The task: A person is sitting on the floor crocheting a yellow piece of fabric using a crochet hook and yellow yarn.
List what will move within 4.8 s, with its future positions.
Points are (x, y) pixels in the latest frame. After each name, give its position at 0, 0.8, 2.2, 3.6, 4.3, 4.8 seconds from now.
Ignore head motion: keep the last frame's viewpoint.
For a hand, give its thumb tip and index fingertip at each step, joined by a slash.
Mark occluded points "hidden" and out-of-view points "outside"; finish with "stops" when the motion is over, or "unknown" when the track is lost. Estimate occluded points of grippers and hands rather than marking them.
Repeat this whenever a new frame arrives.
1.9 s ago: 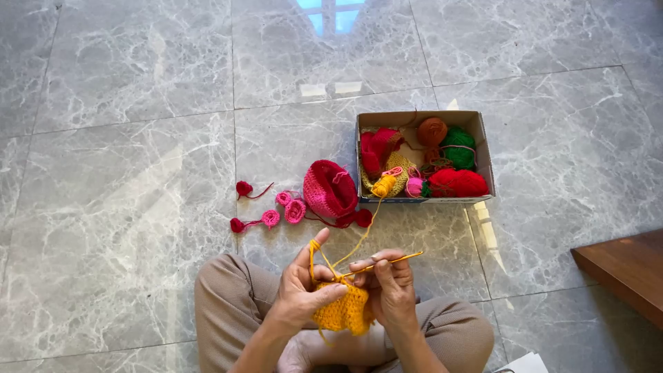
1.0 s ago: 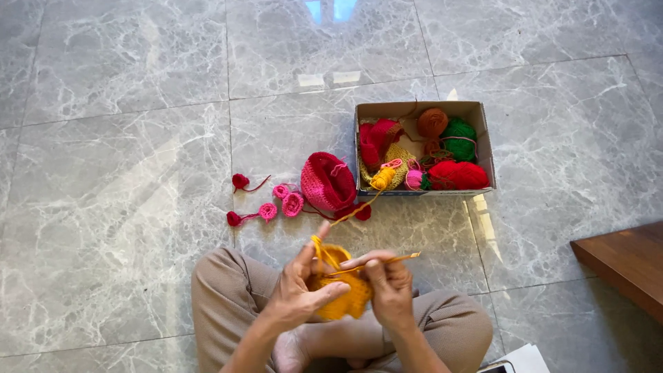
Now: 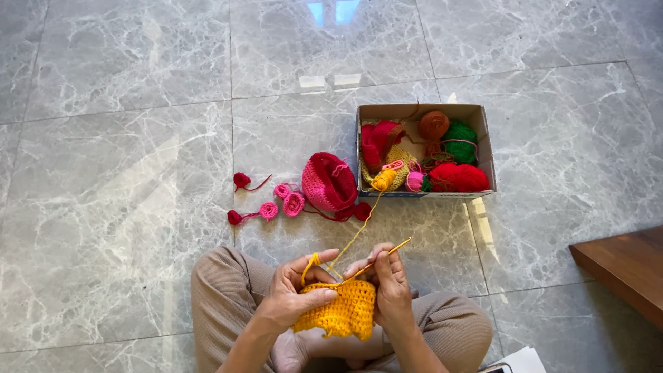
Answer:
yellow crochet piece: (340, 310) (337, 292) stops
gold crochet hook: (375, 261) (379, 289) (380, 267) (382, 271) (363, 281) (362, 276)
left hand: (332, 298)/(335, 254) (330, 289)/(311, 276) (326, 279)/(309, 226) (333, 287)/(316, 228) (339, 282)/(303, 227) (345, 282)/(307, 230)
right hand: (385, 255)/(375, 259) (377, 289)/(376, 283) (388, 267)/(380, 265) (381, 269)/(370, 269) (353, 280)/(352, 273) (348, 275)/(346, 263)

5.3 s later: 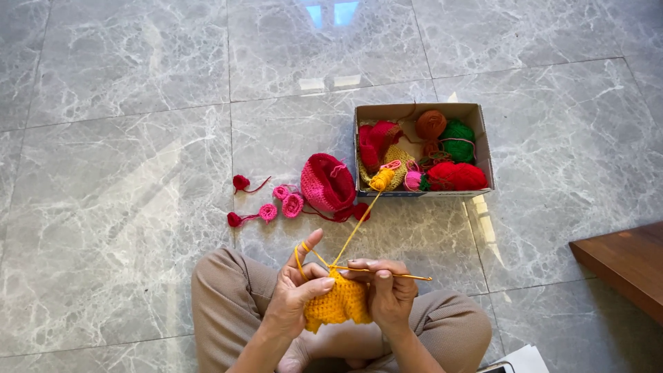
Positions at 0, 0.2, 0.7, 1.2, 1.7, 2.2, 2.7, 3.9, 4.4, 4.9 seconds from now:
yellow crochet piece: (337, 301) (335, 306) (342, 290) (345, 297) (339, 303) (338, 301) (336, 308) (340, 306) (334, 280) (333, 287)
gold crochet hook: (383, 274) (385, 272) (376, 267) (374, 266) (374, 259) (378, 268) (373, 268) (376, 265) (351, 293) (381, 277)
left hand: (328, 286)/(319, 234) (320, 290)/(322, 240) (350, 293)/(327, 236) (342, 291)/(310, 231) (335, 286)/(308, 229) (325, 297)/(324, 233) (321, 298)/(332, 239) (333, 303)/(325, 240) (336, 293)/(318, 235) (327, 291)/(317, 241)
right hand: (383, 274)/(374, 267) (389, 272)/(379, 269) (375, 267)/(361, 267) (375, 264)/(364, 263) (383, 257)/(370, 255) (386, 266)/(374, 263) (387, 262)/(375, 263) (387, 259)/(376, 264) (337, 295)/(339, 290) (385, 278)/(376, 274)

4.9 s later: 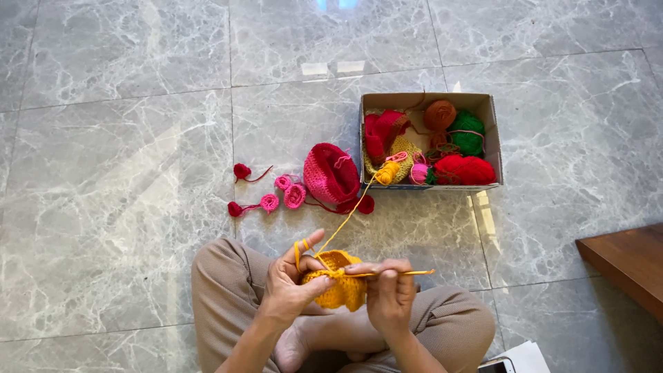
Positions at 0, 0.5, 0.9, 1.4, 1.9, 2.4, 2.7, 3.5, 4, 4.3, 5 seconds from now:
yellow crochet piece: (336, 282) (336, 272) (332, 274) (348, 264) (337, 287) (341, 283) (342, 303) (339, 279) (341, 303) (341, 297) (343, 280)
gold crochet hook: (385, 274) (365, 293) (387, 266) (358, 280) (388, 273) (385, 269) (386, 282) (364, 280) (385, 260) (389, 273) (389, 271)
left hand: (329, 285)/(320, 235) (336, 287)/(322, 231) (325, 282)/(321, 239) (345, 277)/(319, 225) (323, 291)/(331, 243) (337, 290)/(333, 234) (317, 301)/(340, 245) (334, 288)/(321, 227) (332, 291)/(332, 238) (328, 287)/(326, 237) (326, 276)/(325, 237)
right hand: (389, 275)/(380, 270) (347, 290)/(344, 282) (395, 264)/(387, 262) (345, 278)/(345, 270) (387, 270)/(381, 270) (391, 271)/(381, 266) (383, 286)/(377, 280) (356, 279)/(352, 267) (396, 256)/(385, 259) (394, 270)/(387, 269) (397, 273)/(387, 267)

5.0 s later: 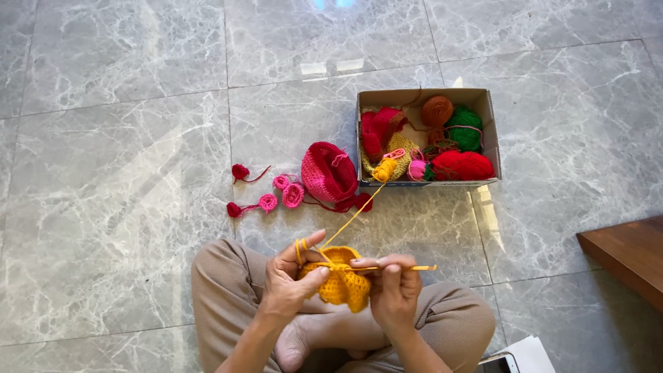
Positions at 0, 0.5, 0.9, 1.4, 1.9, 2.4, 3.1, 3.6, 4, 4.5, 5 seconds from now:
yellow crochet piece: (340, 279) (338, 271) (332, 278) (340, 265) (342, 289) (334, 279) (339, 291) (340, 274) (340, 295) (332, 267) (331, 274)
gold crochet hook: (385, 268) (351, 283) (383, 274) (365, 273) (373, 269) (358, 284) (379, 265) (365, 278) (387, 258) (349, 285) (385, 277)
left hand: (323, 275)/(321, 236) (335, 274)/(325, 225) (325, 281)/(328, 247) (346, 279)/(319, 220) (334, 280)/(314, 219) (335, 287)/(319, 226) (331, 289)/(329, 239) (335, 287)/(314, 222) (328, 286)/(320, 229) (331, 279)/(310, 223) (320, 278)/(314, 236)
right hand: (393, 271)/(384, 265) (340, 283)/(340, 280) (387, 273)/(383, 272) (360, 274)/(358, 266) (377, 271)/(366, 265) (350, 286)/(345, 279) (387, 264)/(379, 262) (360, 277)/(356, 274) (398, 255)/(387, 257) (338, 283)/(335, 280) (391, 279)/(386, 273)

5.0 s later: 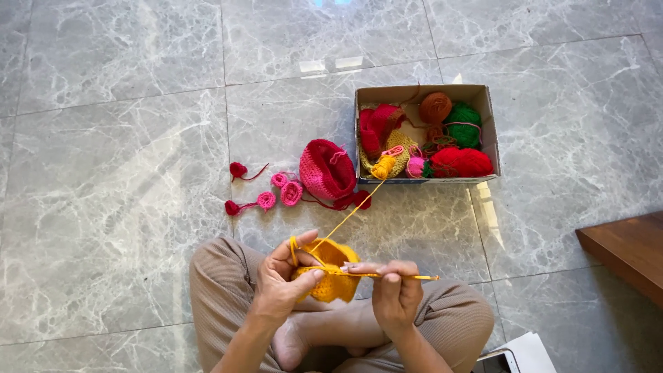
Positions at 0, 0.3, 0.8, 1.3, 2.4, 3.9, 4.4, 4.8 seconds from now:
yellow crochet piece: (329, 273) (337, 267) (333, 277) (328, 273) (340, 262) (338, 289) (337, 297) (335, 290)
gold crochet hook: (383, 276) (363, 287) (357, 288) (380, 270) (358, 280) (364, 269) (384, 260) (378, 280)
left hand: (319, 277)/(313, 235) (336, 283)/(318, 232) (335, 289)/(326, 230) (323, 285)/(321, 238) (347, 284)/(318, 231) (332, 294)/(314, 224) (321, 287)/(319, 232) (319, 286)/(314, 231)
right hand: (390, 278)/(385, 272) (348, 285)/(347, 276) (346, 295)/(345, 285) (388, 268)/(378, 267) (346, 278)/(348, 272) (369, 277)/(367, 270) (398, 257)/(384, 259) (381, 278)/(377, 278)

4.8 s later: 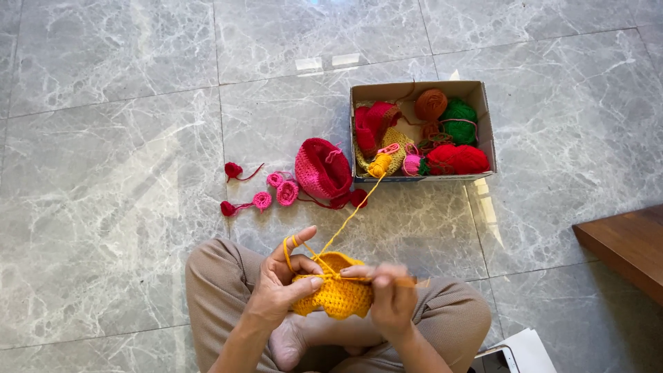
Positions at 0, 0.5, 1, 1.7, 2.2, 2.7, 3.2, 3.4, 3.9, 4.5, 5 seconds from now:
yellow crochet piece: (334, 289) (331, 285) (326, 276) (332, 275) (325, 282) (340, 263) (331, 287) (328, 287) (344, 281) (353, 267) (366, 261)
gold crochet hook: (376, 279) (354, 292) (381, 273) (349, 283) (380, 274) (357, 278) (381, 277) (382, 270) (387, 252) (393, 237) (399, 236)
left hand: (318, 285)/(312, 230) (333, 288)/(321, 228) (319, 283)/(315, 229) (332, 278)/(317, 227) (317, 280)/(318, 246) (342, 283)/(309, 227) (320, 282)/(319, 232) (309, 289)/(318, 251) (314, 263)/(319, 254) (242, 317)/(265, 288) (250, 239)/(293, 226)
right hand: (379, 277)/(376, 277) (342, 299)/(345, 291) (389, 270)/(382, 270) (337, 281)/(339, 274) (382, 275)/(382, 273) (346, 279)/(348, 269) (379, 278)/(374, 271) (388, 269)/(381, 266) (392, 249)/(380, 250) (395, 233)/(388, 234) (412, 229)/(401, 231)

